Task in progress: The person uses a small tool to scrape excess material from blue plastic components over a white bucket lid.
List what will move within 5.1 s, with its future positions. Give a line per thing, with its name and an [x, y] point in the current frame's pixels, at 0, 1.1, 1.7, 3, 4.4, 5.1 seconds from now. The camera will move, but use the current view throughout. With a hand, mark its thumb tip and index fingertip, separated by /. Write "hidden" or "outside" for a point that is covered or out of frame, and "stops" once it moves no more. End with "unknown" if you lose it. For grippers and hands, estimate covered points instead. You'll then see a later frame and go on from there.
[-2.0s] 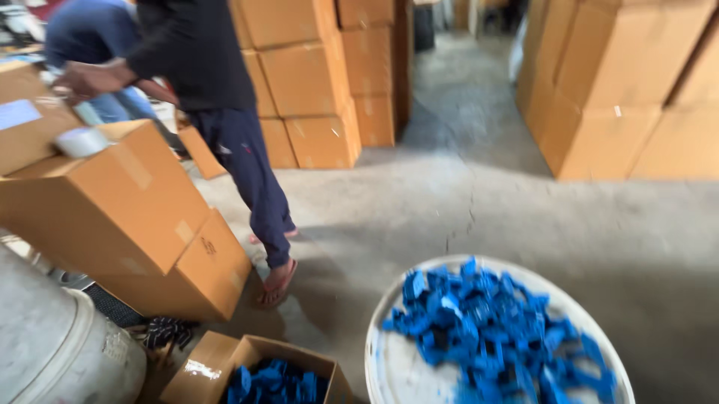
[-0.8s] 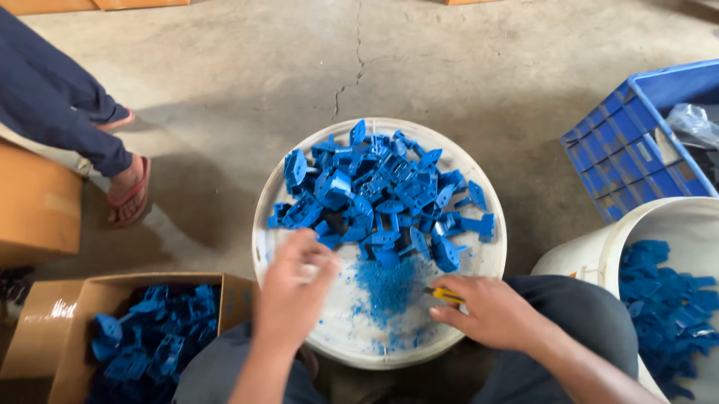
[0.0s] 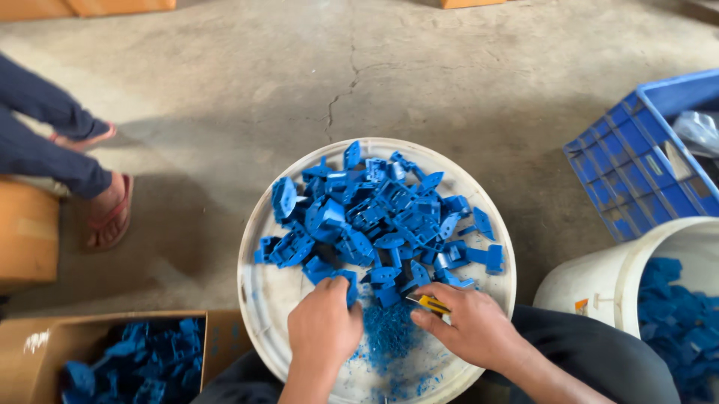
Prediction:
yellow utility knife: [431, 304] [424, 297] [425, 297] [409, 319] [404, 322] [403, 324]
blue plastic component: [344, 285] [398, 309] [371, 287] [387, 319] stops
left hand: [358, 310]/[347, 298] [395, 311]/[393, 296] [364, 288]/[358, 277] [389, 289]/[384, 282] stops
right hand: [416, 316]/[418, 294] [410, 306]/[415, 297] [417, 303]/[410, 293] [383, 364]/[402, 319] [380, 362]/[408, 325] [376, 358]/[403, 327]

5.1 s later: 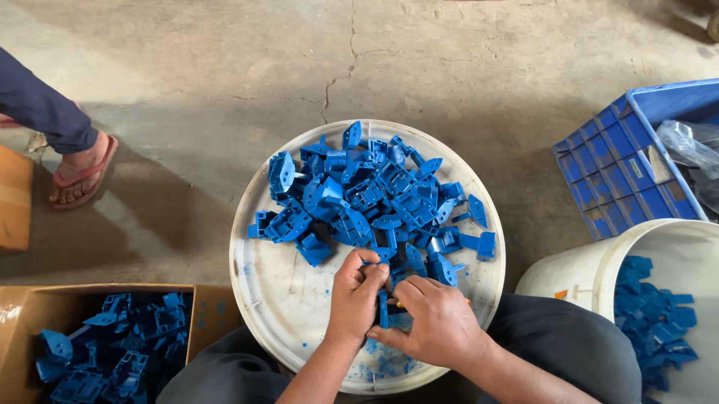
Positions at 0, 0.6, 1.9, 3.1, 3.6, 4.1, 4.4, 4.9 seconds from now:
yellow utility knife: [401, 304] [400, 321] [407, 305] [402, 280] [405, 281] [403, 287] [405, 286] [402, 295]
blue plastic component: [382, 301] [381, 300] [378, 280] [373, 293] [380, 292] [386, 289] stops
left hand: [385, 268]/[381, 264] [383, 265]/[379, 264] [366, 257]/[359, 256] [357, 263]/[366, 277] [368, 261]/[372, 282] [374, 259]/[377, 283] stops
right hand: [373, 336]/[401, 307] [372, 336]/[407, 323] [387, 304]/[398, 301] [371, 316]/[399, 278] [376, 333]/[405, 286] [373, 328]/[408, 293] [374, 325]/[408, 290] [374, 319]/[409, 301]

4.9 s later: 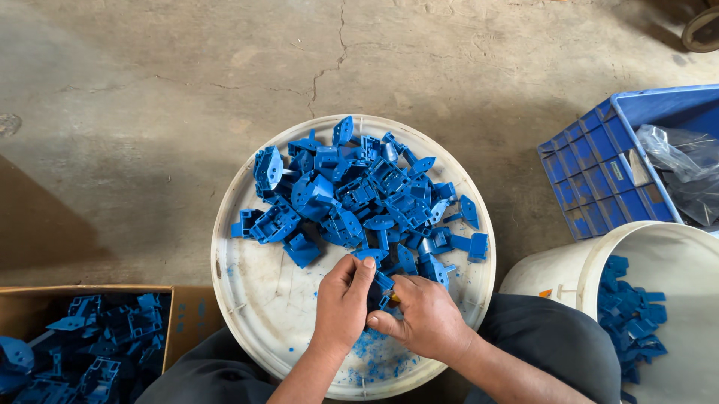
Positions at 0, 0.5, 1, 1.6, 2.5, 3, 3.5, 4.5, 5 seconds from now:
blue plastic component: [379, 291] [370, 276] [372, 274] [374, 271] [361, 292] [364, 290] [365, 290] [367, 290] [367, 297]
left hand: [370, 259]/[369, 283] [359, 265]/[364, 275] [368, 281]/[366, 283] [370, 280]/[368, 284] [341, 254]/[351, 272] [351, 254]/[354, 271] [350, 255]/[355, 272] [362, 259]/[358, 279] [367, 261]/[361, 286]
right hand: [367, 324]/[401, 304] [368, 312]/[397, 305] [366, 304]/[398, 300] [368, 302]/[397, 293] [387, 299]/[382, 295] [379, 304]/[376, 294] [376, 306]/[375, 293] [365, 328]/[382, 284] [361, 341]/[387, 292]

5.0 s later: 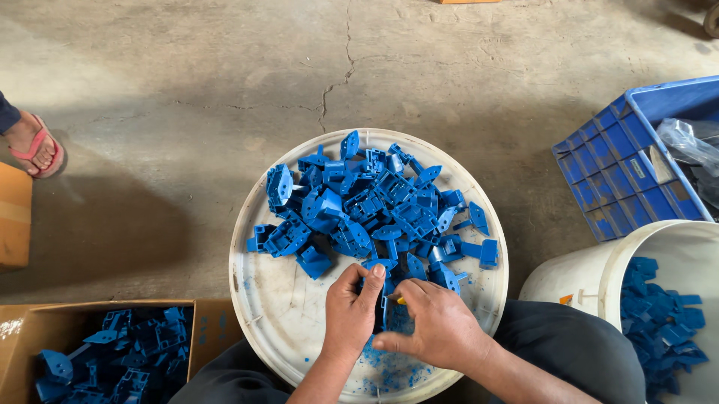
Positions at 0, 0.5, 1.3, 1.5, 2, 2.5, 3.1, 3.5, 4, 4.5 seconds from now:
blue plastic component: [381, 304] [384, 304] [384, 302] [386, 302] [386, 301] [378, 296] [378, 289] [380, 296] stops
left hand: [380, 268]/[375, 293] [381, 268]/[375, 293] [377, 263]/[372, 290] [380, 264]/[372, 291] [380, 263]/[373, 290] [363, 261]/[364, 290] [348, 265]/[367, 278] [367, 264]/[366, 275] [370, 266]/[370, 278] [370, 265]/[369, 281]
right hand: [376, 348]/[400, 299] [374, 346]/[404, 312] [376, 341]/[405, 315] [377, 340]/[404, 317] [376, 342]/[407, 319] [373, 332]/[407, 322] [380, 312]/[409, 321] [381, 323]/[403, 298] [378, 329]/[402, 298] [378, 327]/[401, 300]

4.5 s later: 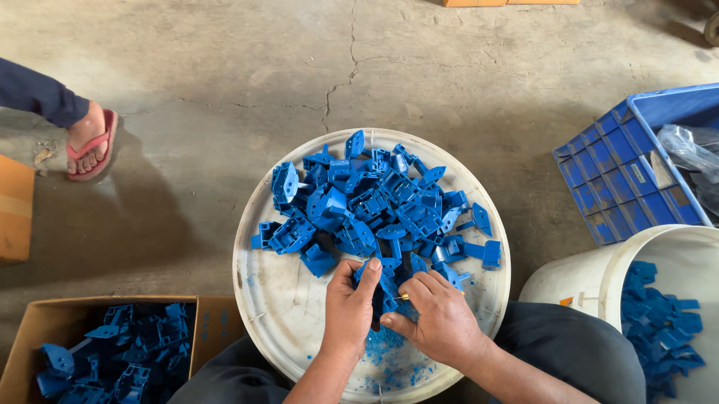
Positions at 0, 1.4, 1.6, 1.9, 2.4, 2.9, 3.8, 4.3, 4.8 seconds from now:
yellow utility knife: [404, 296] hidden [413, 288] [428, 307] [419, 303] [410, 314] [407, 298] [417, 294] [414, 299]
blue plastic component: [382, 295] [379, 276] [379, 286] [386, 302] [382, 303] [385, 304] [385, 293] [391, 299] [390, 307]
left hand: [373, 261]/[372, 277] [391, 262]/[378, 272] [391, 270]/[374, 268] [381, 278]/[378, 283] [364, 269]/[366, 281] [364, 269]/[368, 282] [362, 262]/[368, 261] [384, 271]/[384, 274] [378, 279]/[373, 269]

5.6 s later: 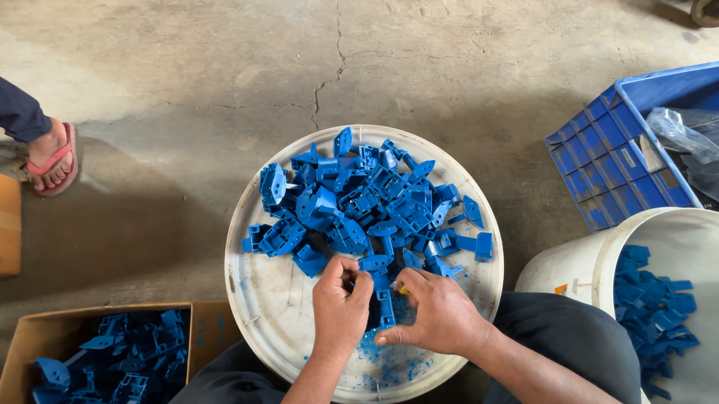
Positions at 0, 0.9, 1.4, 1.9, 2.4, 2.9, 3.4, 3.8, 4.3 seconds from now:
yellow utility knife: [402, 291] [402, 311] [399, 318] [404, 284] [402, 289] [402, 289] [403, 288] [403, 291] [398, 310]
left hand: [367, 273]/[362, 275] [365, 272]/[357, 273] [362, 271]/[356, 268] [354, 268]/[380, 275] [355, 271]/[378, 284] [358, 271]/[378, 282] [359, 270]/[381, 279] [362, 270]/[383, 278] [364, 269]/[369, 299]
right hand: [379, 351]/[403, 293] [376, 343]/[413, 317] [376, 334]/[412, 322] [381, 304]/[395, 283] [375, 319]/[401, 291] [375, 323]/[401, 290] [376, 323]/[402, 289] [376, 321]/[405, 293] [379, 321]/[405, 317]

